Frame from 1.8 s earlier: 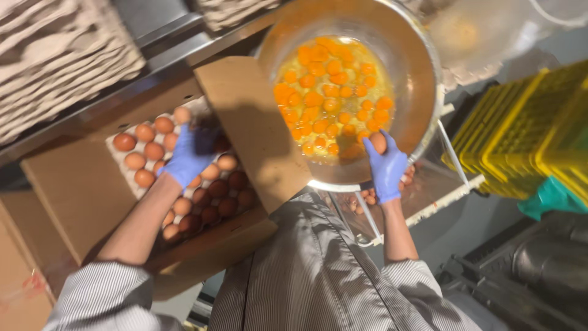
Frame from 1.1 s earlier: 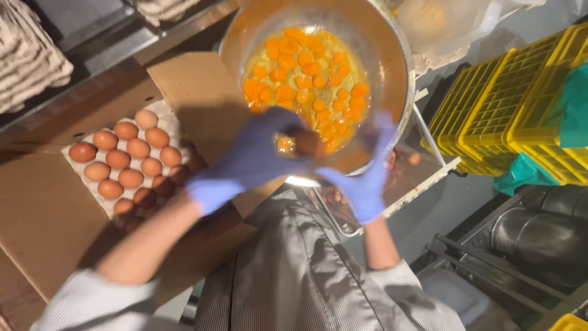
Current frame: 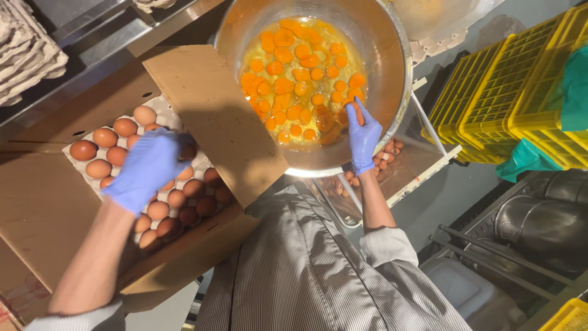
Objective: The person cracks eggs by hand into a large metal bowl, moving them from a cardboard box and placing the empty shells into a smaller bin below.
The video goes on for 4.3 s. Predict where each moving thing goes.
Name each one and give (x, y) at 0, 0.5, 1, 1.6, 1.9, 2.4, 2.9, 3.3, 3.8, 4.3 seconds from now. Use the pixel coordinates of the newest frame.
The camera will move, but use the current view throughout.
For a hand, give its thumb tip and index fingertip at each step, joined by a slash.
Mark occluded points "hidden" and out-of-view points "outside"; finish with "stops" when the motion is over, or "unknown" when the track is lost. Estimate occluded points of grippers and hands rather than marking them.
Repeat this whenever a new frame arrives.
brown egg: (187, 150) (326, 147) (344, 136) (356, 114) (359, 115) (420, 150) hidden hidden hidden hidden
brown egg: (212, 176) (212, 176) (201, 171) (187, 164) (165, 149) (232, 142) (355, 161) (369, 137) hidden hidden
brown egg: (223, 194) (223, 194) (223, 194) (223, 194) (223, 194) (223, 194) (223, 194) (261, 186) (329, 172) (350, 131)
left hand: (186, 162)/(188, 154) (316, 163)/(313, 105) (206, 173)/(207, 168) (186, 169)/(188, 163) (168, 161)/(168, 144) (238, 162)/(230, 103) (209, 156)/(199, 147) (224, 197)/(227, 196) (313, 190)/(309, 126) (153, 116)/(145, 111)
right hand: (348, 107)/(358, 99) (334, 162)/(374, 129) (332, 133)/(350, 120) (348, 109)/(363, 94) (358, 109)/(360, 104) (407, 145)/(437, 137) (346, 154)/(358, 146) (363, 136)/(372, 124) (311, 173)/(331, 151) (338, 131)/(358, 112)

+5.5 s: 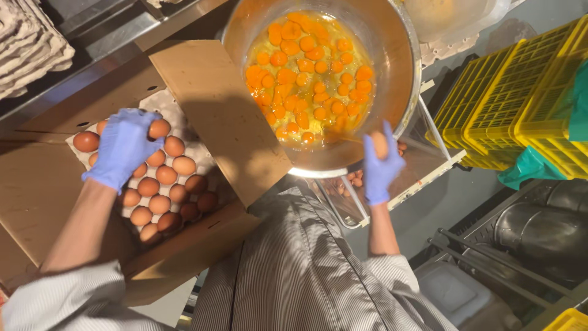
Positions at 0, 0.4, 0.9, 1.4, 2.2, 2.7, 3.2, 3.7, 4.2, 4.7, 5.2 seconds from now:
brown egg: (159, 129) (321, 164) (352, 138) (414, 145) hidden hidden hidden hidden hidden hidden hidden
brown egg: (174, 146) (174, 146) (177, 148) (188, 122) (363, 157) (418, 154) hidden hidden hidden hidden hidden
brown egg: (184, 165) (184, 165) (184, 165) (184, 165) (184, 165) (162, 155) (352, 165) (360, 132) (415, 156) hidden hidden
brown egg: (196, 184) (196, 184) (196, 184) (196, 184) (196, 184) (196, 184) (189, 179) (180, 172) (170, 164) (366, 166) (359, 159)
left hand: (159, 139)/(159, 122) (321, 186)/(325, 108) (175, 148)/(177, 131) (195, 138)/(173, 94) (192, 132)/(190, 119) (171, 171)/(166, 151) (228, 171)/(219, 138) (192, 193)/(195, 187) (176, 180)/(175, 147) (238, 162)/(223, 114) (205, 206)/(209, 203)
right hand: (369, 140)/(388, 126) (310, 169)/(342, 140) (340, 134)/(359, 120) (408, 142)/(413, 134) (354, 152)/(369, 141) (407, 141)/(426, 130) (336, 161)/(350, 153) (350, 127)/(365, 113) (401, 146)/(420, 131) (349, 161)/(366, 149) (348, 152)/(361, 142)

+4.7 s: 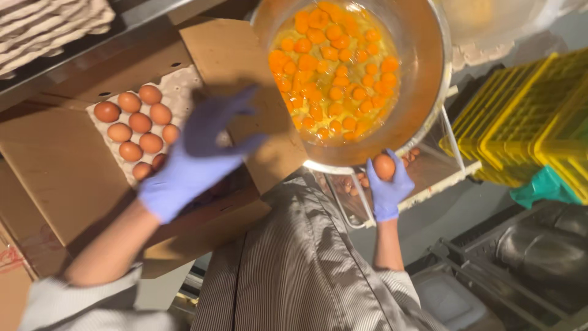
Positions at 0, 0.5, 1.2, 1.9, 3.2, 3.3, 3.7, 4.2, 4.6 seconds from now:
brown egg: hidden hidden (323, 153) (373, 137) hidden hidden hidden hidden hidden
brown egg: (150, 94) (150, 94) (150, 94) (157, 94) (414, 157) (430, 165) hidden hidden hidden
brown egg: (160, 113) (160, 113) (160, 113) (160, 113) (162, 113) (156, 110) (371, 162) (378, 127) (397, 139)
brown egg: (171, 133) (171, 133) (171, 133) (171, 133) (171, 133) (171, 133) (171, 133) (176, 133) (166, 116)
left hand: (260, 146)/(251, 95) (216, 188)/(220, 185) (316, 176)/(328, 103) (164, 101)/(158, 92) (165, 114)/(161, 94) (168, 115)/(157, 89) (295, 150)/(295, 97) (178, 142)/(180, 119) (172, 126)/(164, 95)
right hand: (367, 159)/(386, 149) (366, 150)/(381, 142) (353, 167)/(404, 144) (362, 136)/(382, 122) (396, 149)/(431, 137) (406, 157)/(459, 149) (352, 149)/(368, 143) (365, 120)/(391, 106) (391, 136)/(412, 121)

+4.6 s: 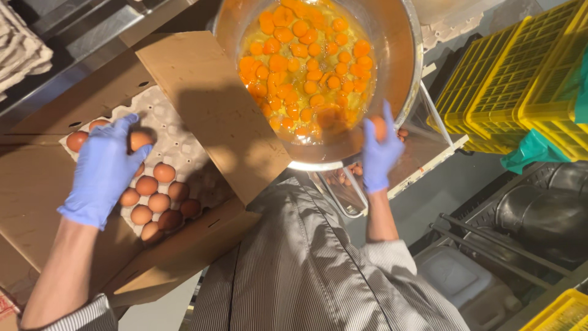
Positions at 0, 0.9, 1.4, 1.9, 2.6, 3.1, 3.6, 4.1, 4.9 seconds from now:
brown egg: (140, 141) (356, 134) hidden hidden hidden hidden hidden hidden hidden
brown egg: (164, 172) (169, 175) (268, 158) (353, 133) (313, 119) (312, 109) (438, 148) hidden hidden
brown egg: (178, 190) (178, 190) (178, 191) (178, 192) (170, 163) (216, 211) (224, 185) (358, 155) hidden
brown egg: (190, 208) (190, 208) (190, 208) (190, 208) (190, 208) hidden hidden hidden (215, 187)
left hand: (148, 149)/(134, 120) (169, 180)/(166, 164) (271, 186)/(255, 124) (173, 196)/(173, 177) (180, 180)/(165, 153) (219, 227)/(208, 200) (232, 199)/(212, 149) (196, 158)/(176, 128) (221, 201)/(225, 152)
right hand: (370, 127)/(389, 109) (348, 128)/(368, 110) (323, 171)/(369, 135) (342, 125)/(358, 113) (361, 139)/(380, 126) (312, 119)/(323, 113) (418, 150)/(449, 136) (349, 149)/(362, 139) (345, 170)/(383, 138)

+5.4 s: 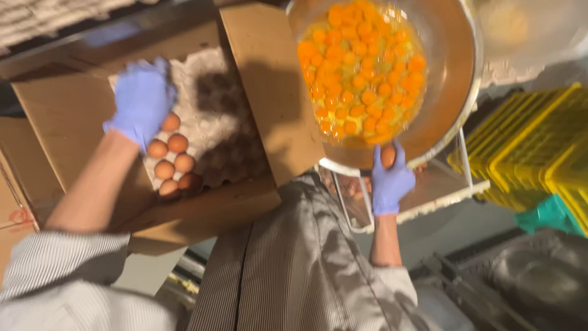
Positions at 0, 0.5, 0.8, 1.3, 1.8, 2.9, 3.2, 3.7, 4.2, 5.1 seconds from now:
brown egg: (388, 155) (454, 177) hidden hidden hidden hidden hidden hidden hidden hidden
brown egg: (161, 79) (169, 82) (371, 173) (400, 138) (435, 172) hidden hidden hidden hidden hidden
brown egg: (161, 97) (161, 97) (161, 97) (160, 104) (294, 114) hidden hidden hidden hidden hidden
brown egg: (170, 122) (170, 122) (170, 122) (170, 122) (170, 122) (254, 109) (391, 170) (413, 148) hidden hidden
brown egg: (177, 143) (177, 143) (177, 143) (177, 143) (177, 143) (177, 143) (177, 143) (178, 142) (366, 172) (420, 141)
left hand: (169, 83)/(161, 76) (176, 98)/(172, 73) (364, 195)/(381, 126) (162, 107)/(163, 88) (288, 135)/(291, 89) (257, 136)/(253, 98) (297, 151)/(296, 100) (178, 151)/(181, 121) (327, 163)/(326, 114) (182, 170)/(185, 157)
right hand: (377, 145)/(394, 139) (443, 158)/(468, 152) (354, 165)/(387, 151) (392, 127)/(406, 117) (409, 167)/(451, 156) (385, 163)/(447, 145) (372, 156)/(391, 151) (405, 143)/(429, 133) (353, 160)/(373, 147) (411, 135)/(435, 122)

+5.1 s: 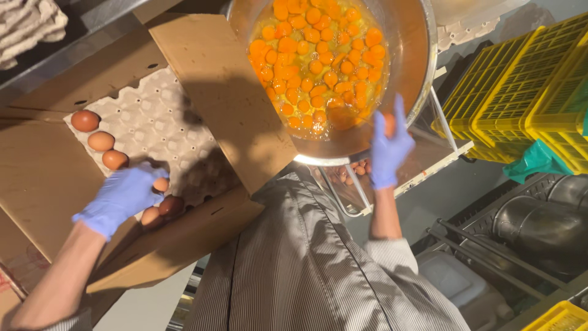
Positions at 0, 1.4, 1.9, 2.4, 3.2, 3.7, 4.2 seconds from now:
brown egg: (160, 184) (409, 151) hidden hidden hidden hidden hidden
brown egg: (171, 207) (218, 159) (364, 135) (435, 147) hidden hidden hidden
dark brown egg: (85, 120) (85, 120) (83, 116) (119, 116) (367, 116) hidden hidden
brown egg: (101, 141) (101, 141) hidden hidden (98, 134) (310, 158) (356, 127)
left hand: (160, 195)/(161, 181) (225, 187)/(227, 152) (109, 127)/(85, 130) (134, 131)/(117, 113) (112, 135)/(94, 136) (302, 172)/(299, 142) (124, 153)/(111, 158)
right hand: (380, 118)/(401, 102) (372, 154)/(430, 135) (352, 134)/(368, 124) (413, 136)/(447, 126) (354, 112)/(377, 98) (318, 168)/(360, 130) (343, 126)/(366, 110)

